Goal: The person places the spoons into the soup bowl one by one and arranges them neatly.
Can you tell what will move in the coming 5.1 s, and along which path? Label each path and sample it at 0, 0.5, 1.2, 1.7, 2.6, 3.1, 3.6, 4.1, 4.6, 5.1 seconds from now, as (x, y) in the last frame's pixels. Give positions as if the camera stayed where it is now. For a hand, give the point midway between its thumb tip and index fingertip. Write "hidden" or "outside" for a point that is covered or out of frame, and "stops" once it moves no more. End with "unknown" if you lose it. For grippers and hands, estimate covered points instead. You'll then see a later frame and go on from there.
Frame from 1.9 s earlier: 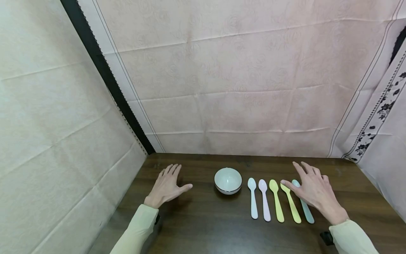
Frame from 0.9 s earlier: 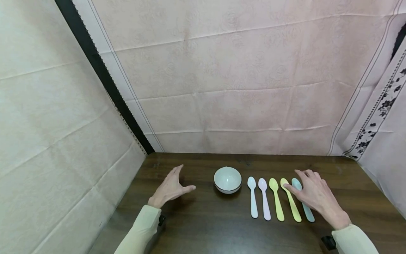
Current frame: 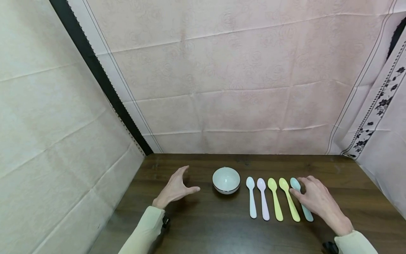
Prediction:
left hand: (192, 176) (196, 175) (204, 174) (208, 177) (215, 177) (219, 178) (222, 178) stops
right hand: (293, 184) (295, 187) (297, 192) (298, 194) (300, 197) (301, 200) (301, 204) stops

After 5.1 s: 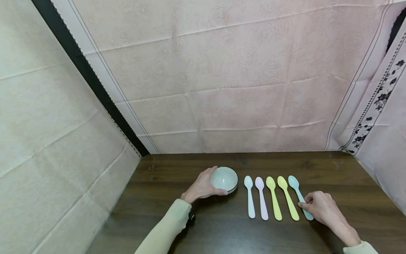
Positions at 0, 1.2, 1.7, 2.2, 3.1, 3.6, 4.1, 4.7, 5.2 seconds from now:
light teal plastic spoon: (301, 197) (301, 197) (302, 196) (302, 196) (303, 192) (302, 189) (300, 187) (296, 186) (293, 185)
right hand: (300, 205) (300, 205) (301, 204) (302, 202) (304, 195) (306, 193) (307, 190) (305, 188) (301, 187)

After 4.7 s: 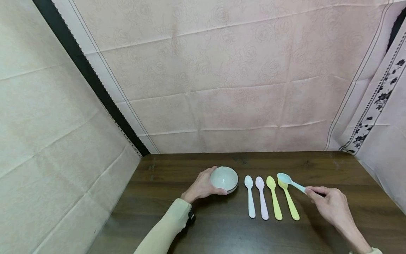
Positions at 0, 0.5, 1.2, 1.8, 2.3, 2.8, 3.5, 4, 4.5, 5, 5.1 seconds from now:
light teal plastic spoon: (296, 186) (293, 184) (288, 184) (283, 185) (277, 183) (271, 182) (265, 180) (261, 180) (258, 180) (254, 179) (254, 178)
right hand: (305, 188) (302, 187) (294, 185) (289, 184) (282, 181) (275, 180) (270, 177) (266, 178) (262, 177) (258, 176) (256, 176)

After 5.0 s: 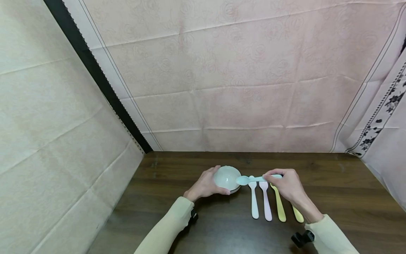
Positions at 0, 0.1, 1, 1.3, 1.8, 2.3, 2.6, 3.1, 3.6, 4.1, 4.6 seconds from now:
light teal plastic spoon: (259, 179) (258, 179) (252, 177) (250, 176) (248, 176) (245, 174) (244, 174) (241, 174) (240, 174) (237, 174) (236, 175)
right hand: (262, 177) (261, 176) (255, 175) (254, 174) (251, 172) (248, 172) (246, 171) (243, 170) (241, 171) stops

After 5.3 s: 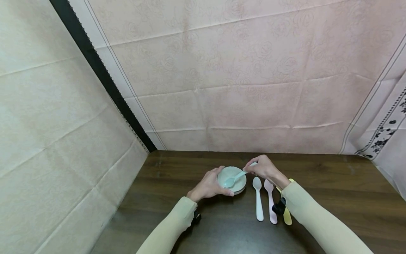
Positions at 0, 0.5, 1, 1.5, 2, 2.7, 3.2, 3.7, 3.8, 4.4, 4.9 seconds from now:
right hand: (243, 170) (241, 169) (241, 169) (244, 171) (248, 173) (254, 175) (259, 175) (265, 176) (267, 177) (273, 180) (279, 183)

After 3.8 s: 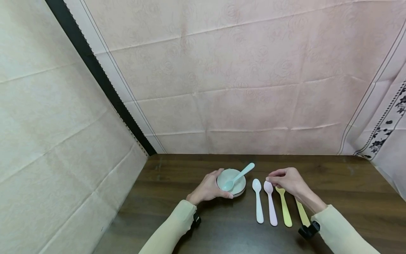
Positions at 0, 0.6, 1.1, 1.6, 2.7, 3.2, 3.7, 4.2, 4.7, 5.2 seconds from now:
right hand: (266, 178) (272, 181) (278, 184) (283, 187) (291, 196) (293, 200) (294, 202) (297, 203) (298, 206) (297, 208)

